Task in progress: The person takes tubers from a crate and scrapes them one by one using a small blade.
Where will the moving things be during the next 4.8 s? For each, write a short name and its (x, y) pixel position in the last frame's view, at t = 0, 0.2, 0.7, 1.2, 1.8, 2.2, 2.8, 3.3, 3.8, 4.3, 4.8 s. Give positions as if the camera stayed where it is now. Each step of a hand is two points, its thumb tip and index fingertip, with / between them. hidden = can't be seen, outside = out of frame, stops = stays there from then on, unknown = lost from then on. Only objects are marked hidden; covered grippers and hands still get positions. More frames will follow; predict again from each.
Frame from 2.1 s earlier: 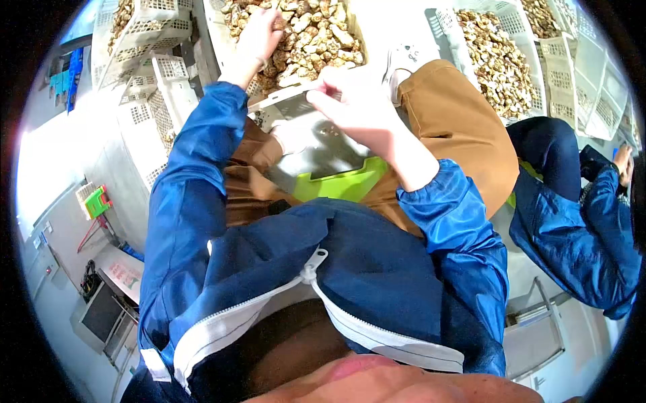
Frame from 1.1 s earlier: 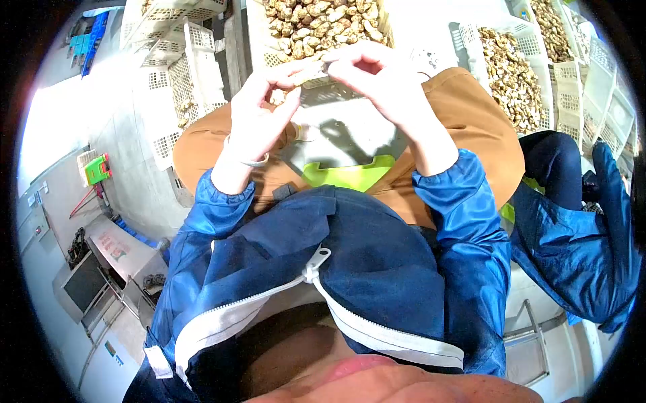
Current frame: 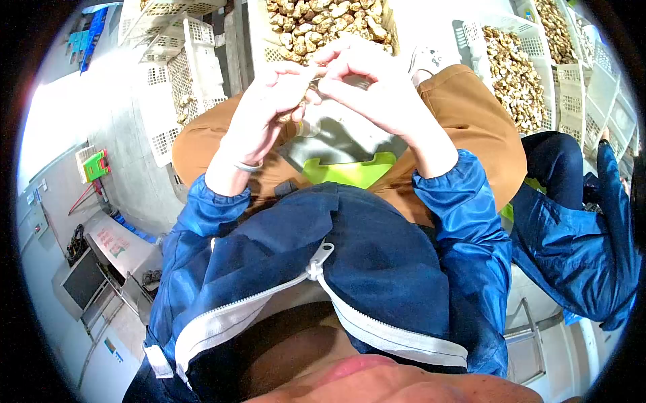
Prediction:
small metal blade: (317, 81) (323, 76) (309, 90) (314, 83) (320, 75) (324, 69) (324, 72) (320, 75) (324, 72) (326, 75) (318, 84)
tan knobbly tuber: (302, 98) (301, 93) (281, 118) hidden hidden hidden hidden hidden hidden hidden hidden
tan knobbly tuber: hidden hidden hidden hidden (302, 28) (309, 67) (304, 76) (298, 77) (302, 76) (302, 94) (302, 89)
left hand: (297, 91)/(302, 73) (304, 93)/(311, 76) (281, 88)/(306, 97) (213, 52)/(207, 41) (304, 26)/(303, 27) (304, 77)/(311, 59) (309, 86)/(313, 63) (304, 87)/(310, 64) (302, 85)/(305, 67) (293, 79)/(315, 73) (290, 73)/(316, 72)
right hand: (326, 88)/(331, 84) (330, 79)/(328, 76) (325, 83)/(325, 83) (344, 82)/(355, 84) (357, 70)/(364, 72) (333, 77)/(336, 71) (334, 74)/(332, 71) (330, 74)/(329, 72) (333, 73)/(328, 71) (332, 78)/(334, 80) (328, 83)/(329, 83)

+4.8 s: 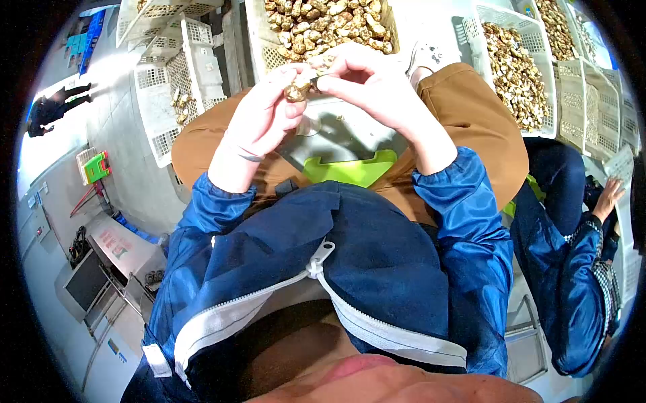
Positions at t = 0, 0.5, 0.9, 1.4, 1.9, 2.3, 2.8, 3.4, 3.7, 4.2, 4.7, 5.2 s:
small metal blade: (315, 83) (323, 76) (310, 79) hidden hidden hidden (331, 56) (323, 68) (322, 69) (324, 78) (329, 68) (322, 68)
tan knobbly tuber: hidden hidden hidden hidden hidden (302, 17) (315, 56) (304, 71) (309, 69) (298, 85) (305, 81) (297, 92)
left hand: (287, 72)/(313, 71) (298, 78)/(312, 76) (287, 73)/(306, 76) (171, 95)/(170, 90) (305, 7)/(297, 4) (306, 10)/(300, 13) (309, 65)/(319, 52) (308, 83)/(318, 55) (300, 81)/(315, 55) (301, 99)/(310, 67) (294, 79)/(312, 72) (287, 79)/(309, 73)
right hand: (326, 82)/(327, 81) (330, 78)/(329, 75) (316, 81)/(315, 78) (333, 95)/(339, 89) (338, 81)/(345, 80) (339, 75)/(347, 74) (339, 62)/(344, 61) (336, 68)/(337, 65) (333, 70)/(334, 65) (338, 69)/(330, 71) (335, 73)/(336, 72) (329, 71)/(331, 69)

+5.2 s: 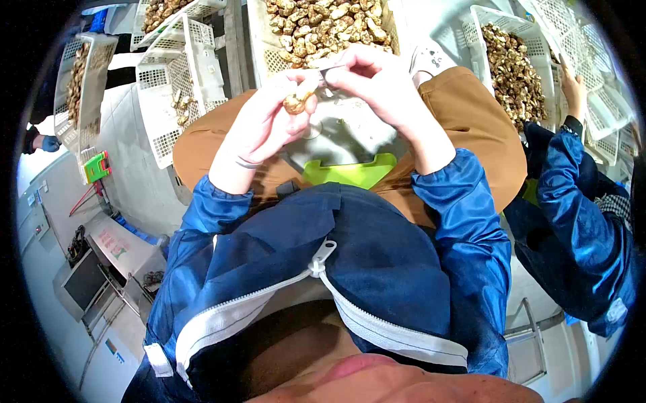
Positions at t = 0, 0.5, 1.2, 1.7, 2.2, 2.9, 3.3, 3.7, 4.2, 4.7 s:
small metal blade: (324, 75) hidden hidden (319, 75) (325, 75) (325, 80) (323, 86) (322, 88) (317, 91) (316, 88)
tan knobbly tuber: hidden hidden (313, 27) (298, 80) (303, 80) (302, 84) (302, 90) (301, 85) (297, 90) (305, 83)
left hand: (290, 84)/(312, 78) (183, 76)/(177, 66) (321, 31)/(322, 21) (300, 94)/(305, 61) (307, 94)/(314, 64) (301, 99)/(313, 72) (303, 103)/(320, 75) (306, 100)/(315, 73) (298, 102)/(309, 79) (294, 89)/(305, 72)
right hand: (331, 77)/(333, 76) (335, 85)/(346, 83) (356, 63)/(360, 62) (327, 84)/(328, 81) (333, 78)/(331, 75) (333, 81)/(332, 80) (332, 83)/(336, 83) (331, 89)/(333, 86) (328, 89)/(324, 85) (327, 88)/(321, 82)

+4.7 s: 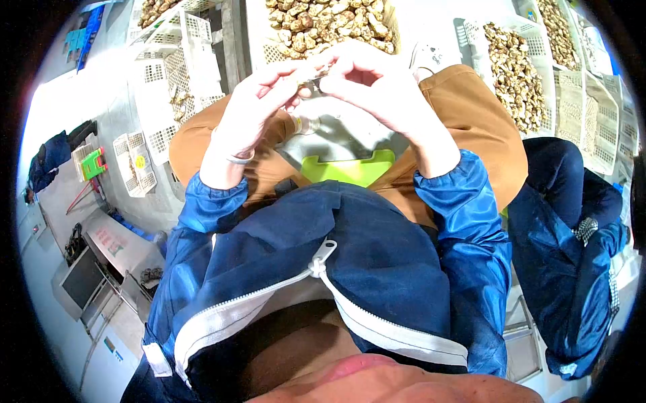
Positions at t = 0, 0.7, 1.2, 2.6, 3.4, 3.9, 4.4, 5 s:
small metal blade: (317, 84) (313, 78) (315, 77) hidden (327, 61) (322, 69) (333, 65) (336, 67)
tan knobbly tuber: hidden hidden hidden (322, 16) (317, 56) (298, 73) (311, 69) (311, 73)
left hand: (293, 84)/(306, 66) (299, 81)/(311, 71) (286, 75)/(309, 77) (328, 20)/(324, 13) (320, 57)/(332, 51) (309, 82)/(321, 60) (309, 82)/(320, 49) (309, 85)/(319, 43)
right hand: (329, 83)/(323, 77) (326, 76)/(325, 74) (322, 81)/(323, 77) (354, 71)/(361, 71) (337, 62)/(339, 60) (332, 73)/(331, 68) (337, 66)/(337, 66) (342, 63)/(338, 64)

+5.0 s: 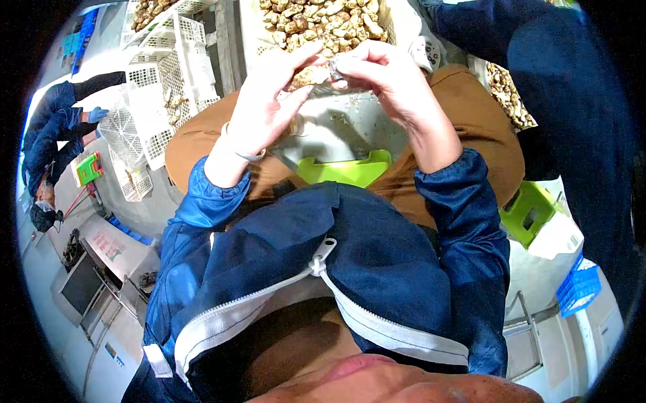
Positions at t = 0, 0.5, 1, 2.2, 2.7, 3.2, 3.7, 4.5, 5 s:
small metal blade: (334, 70) (324, 68) (330, 66) (330, 63) (326, 65) (321, 68) (316, 71) (299, 95) (298, 99)
tan knobbly tuber: hidden hidden hidden hidden hidden (303, 20) (298, 59) (270, 100) (260, 113)
left hand: (307, 88)/(317, 45) (313, 89)/(312, 56) (308, 86)/(315, 55) (303, 85)/(300, 46) (180, 72)/(173, 56) (306, 23)/(303, 22) (290, 60)/(297, 48) (284, 108)/(266, 89) (265, 130)/(261, 109)
right hand: (340, 66)/(336, 66) (333, 75)/(335, 71) (336, 69)/(331, 65) (342, 58)/(339, 64) (326, 99)/(337, 97) (345, 79)/(353, 79) (328, 80)/(333, 74) (311, 92)/(308, 85) (311, 100)/(316, 99)

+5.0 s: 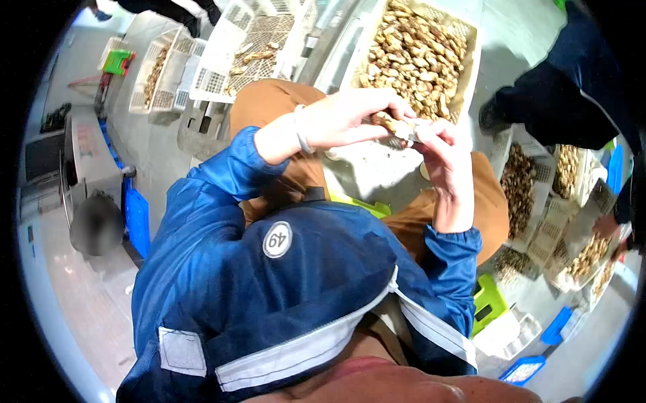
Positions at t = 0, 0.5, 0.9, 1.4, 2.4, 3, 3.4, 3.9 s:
tan knobbly tuber: (393, 125) (385, 119) (389, 121) (396, 124) hidden (392, 124) (383, 135) hidden
left hand: (385, 138)/(397, 124) (388, 128)/(390, 115) (394, 124)/(397, 120) (397, 128)/(401, 119) (381, 113)/(394, 111) (397, 116)/(406, 121) (387, 118)/(393, 133) (355, 42)/(353, 30)
right hand: (423, 140)/(424, 141) (412, 129)/(412, 131) (413, 134)/(411, 135) (415, 137)/(416, 135) (425, 130)/(422, 128) (418, 133)/(417, 134) (419, 138)/(417, 143) (419, 155)/(421, 158)

